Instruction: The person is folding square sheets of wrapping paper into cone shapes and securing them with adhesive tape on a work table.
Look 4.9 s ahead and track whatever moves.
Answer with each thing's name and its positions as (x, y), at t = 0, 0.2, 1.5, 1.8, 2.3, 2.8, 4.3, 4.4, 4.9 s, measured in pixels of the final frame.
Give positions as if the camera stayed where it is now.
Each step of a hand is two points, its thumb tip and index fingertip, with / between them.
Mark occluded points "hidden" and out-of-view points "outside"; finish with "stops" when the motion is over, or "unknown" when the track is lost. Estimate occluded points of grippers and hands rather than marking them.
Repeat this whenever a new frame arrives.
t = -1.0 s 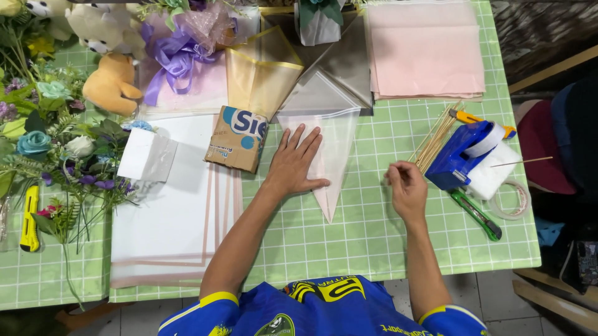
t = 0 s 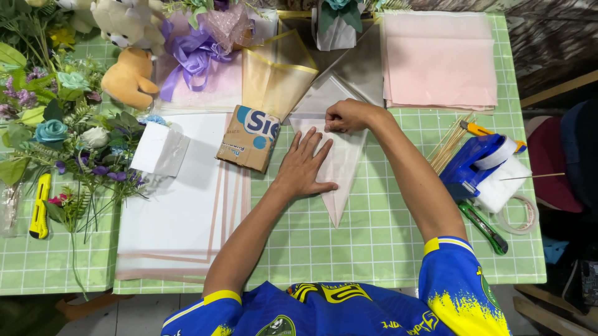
translucent pale pink paper cone: (333, 144) (333, 144) (335, 144) (333, 144) (332, 145) (334, 144) (339, 128) stops
left hand: (340, 189)/(331, 141) (340, 190)/(331, 141) (339, 190)/(331, 142) (338, 191)/(331, 142) (340, 191)/(331, 142) (340, 191)/(331, 146) (343, 184)/(344, 152) stops
right hand: (326, 128)/(332, 130) (326, 128)/(331, 130) (326, 129)/(344, 120) (336, 130)/(347, 121) (339, 132)/(336, 132) (339, 147)/(332, 132) (431, 185)/(434, 174) (475, 188)/(476, 182) (486, 179)/(484, 183)

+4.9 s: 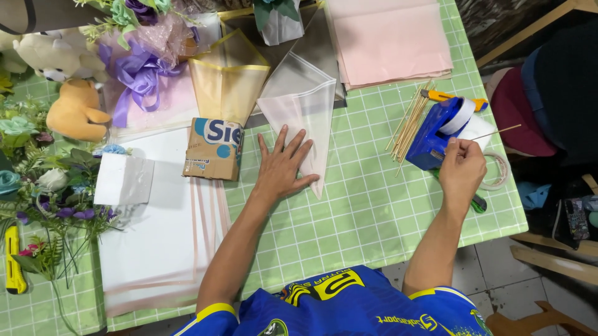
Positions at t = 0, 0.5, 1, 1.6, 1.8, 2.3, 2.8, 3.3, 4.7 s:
small piece of clear tape: (449, 140) (443, 150) (422, 172) (387, 171) (349, 161) (308, 153) (307, 158) stops
left hand: (321, 178)/(312, 143) (319, 176)/(311, 141) (321, 178)/(311, 141) (320, 180)/(311, 143) (317, 182)/(308, 144) (316, 184)/(301, 140) (317, 187)/(303, 142) (317, 186)/(302, 141) (297, 157)/(300, 139)
right hand: (454, 141)/(453, 145) (452, 144)/(463, 145) (425, 171)/(430, 171) (388, 169)/(390, 169) (349, 161)/(350, 159) (311, 153)/(310, 151) (311, 159)/(316, 159) (303, 161)/(314, 160) (303, 162)/(314, 146)

